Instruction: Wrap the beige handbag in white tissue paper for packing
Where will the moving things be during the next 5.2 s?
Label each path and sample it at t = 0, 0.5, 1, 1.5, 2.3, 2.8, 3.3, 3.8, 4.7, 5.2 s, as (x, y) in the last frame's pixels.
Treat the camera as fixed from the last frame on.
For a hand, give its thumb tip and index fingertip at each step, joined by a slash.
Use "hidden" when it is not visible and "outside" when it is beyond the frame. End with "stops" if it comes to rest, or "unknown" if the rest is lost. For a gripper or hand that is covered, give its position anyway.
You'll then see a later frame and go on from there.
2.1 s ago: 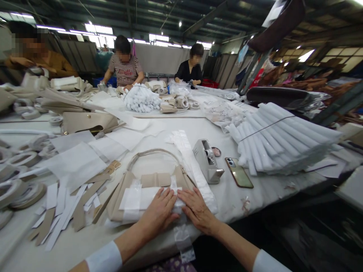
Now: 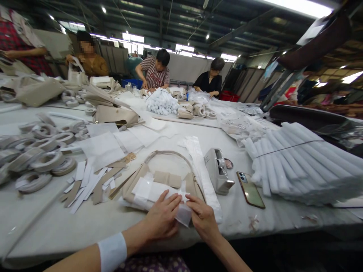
translucent white wrapping strip: (184, 211) (187, 190) (188, 191) stops
piece of clear tape: hidden hidden hidden hidden hidden hidden hidden hidden (229, 176) (234, 183)
left hand: (181, 220)/(185, 205) (183, 199)/(183, 208) (183, 199)/(184, 206) (183, 197)/(184, 204) (182, 198)/(184, 197) (191, 223)/(186, 193) (191, 218)/(186, 196) (190, 219)/(186, 196) (188, 221)/(188, 198) (187, 221)/(188, 199)
right hand: (193, 207)/(183, 206) (187, 192)/(189, 186) (188, 192)/(187, 183) (187, 189)/(186, 194) (186, 190)/(187, 195) (185, 189)/(186, 194) (186, 183)/(187, 181) (185, 179)/(186, 181) (230, 174)/(230, 182) (237, 185)/(236, 192)

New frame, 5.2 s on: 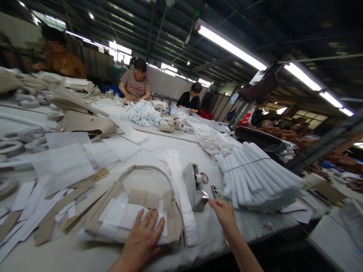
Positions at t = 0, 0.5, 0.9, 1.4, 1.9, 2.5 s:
piece of clear tape: (207, 198) (207, 212) (172, 203) (161, 204) (155, 202) (158, 205)
right hand: (209, 199)/(209, 206) (206, 208)/(208, 216) (176, 205)/(176, 210) (166, 207)/(168, 211) (158, 206)/(161, 208) (158, 209)/(158, 198)

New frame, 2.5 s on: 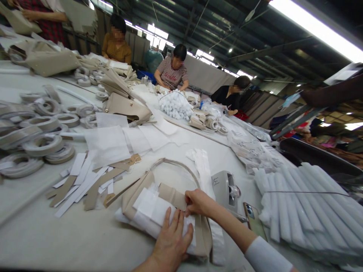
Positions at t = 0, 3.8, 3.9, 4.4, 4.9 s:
coiled beige strap: hidden (180, 166) (175, 165) stops
left hand: (191, 257)/(192, 224) (180, 169)/(176, 166) (177, 163)/(174, 160) (163, 159)/(168, 156) (173, 160)/(172, 157)

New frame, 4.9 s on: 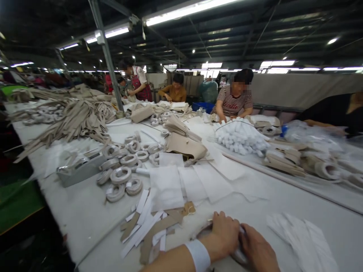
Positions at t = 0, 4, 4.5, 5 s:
coiled beige strap: (240, 246) (245, 253) (240, 252) (243, 255)
left hand: (239, 237)/(237, 228) (244, 230)/(245, 219) (235, 241)/(240, 227) (239, 237)/(240, 236)

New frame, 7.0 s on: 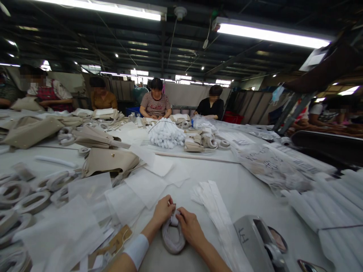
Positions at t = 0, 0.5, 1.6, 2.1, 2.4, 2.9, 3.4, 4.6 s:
left hand: (172, 205)/(172, 205) (172, 225)/(170, 195) (171, 214)/(172, 204) (174, 203)/(171, 208) (175, 203)/(172, 207) (175, 204)/(172, 208) (175, 203)/(172, 206) (171, 209)/(173, 214)
right hand: (178, 213)/(176, 217) (178, 211)/(174, 216) (177, 220)/(171, 213) (180, 221)/(170, 214) (178, 220)/(170, 215) (177, 221)/(169, 216) (177, 220)/(171, 211) (176, 218)/(172, 214)

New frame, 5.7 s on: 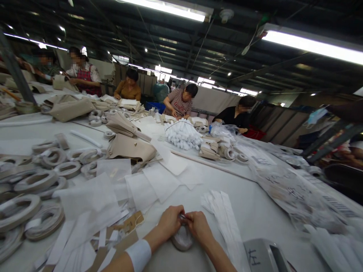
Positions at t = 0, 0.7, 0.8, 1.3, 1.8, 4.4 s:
right hand: (186, 219)/(184, 225) (187, 222)/(185, 218) stops

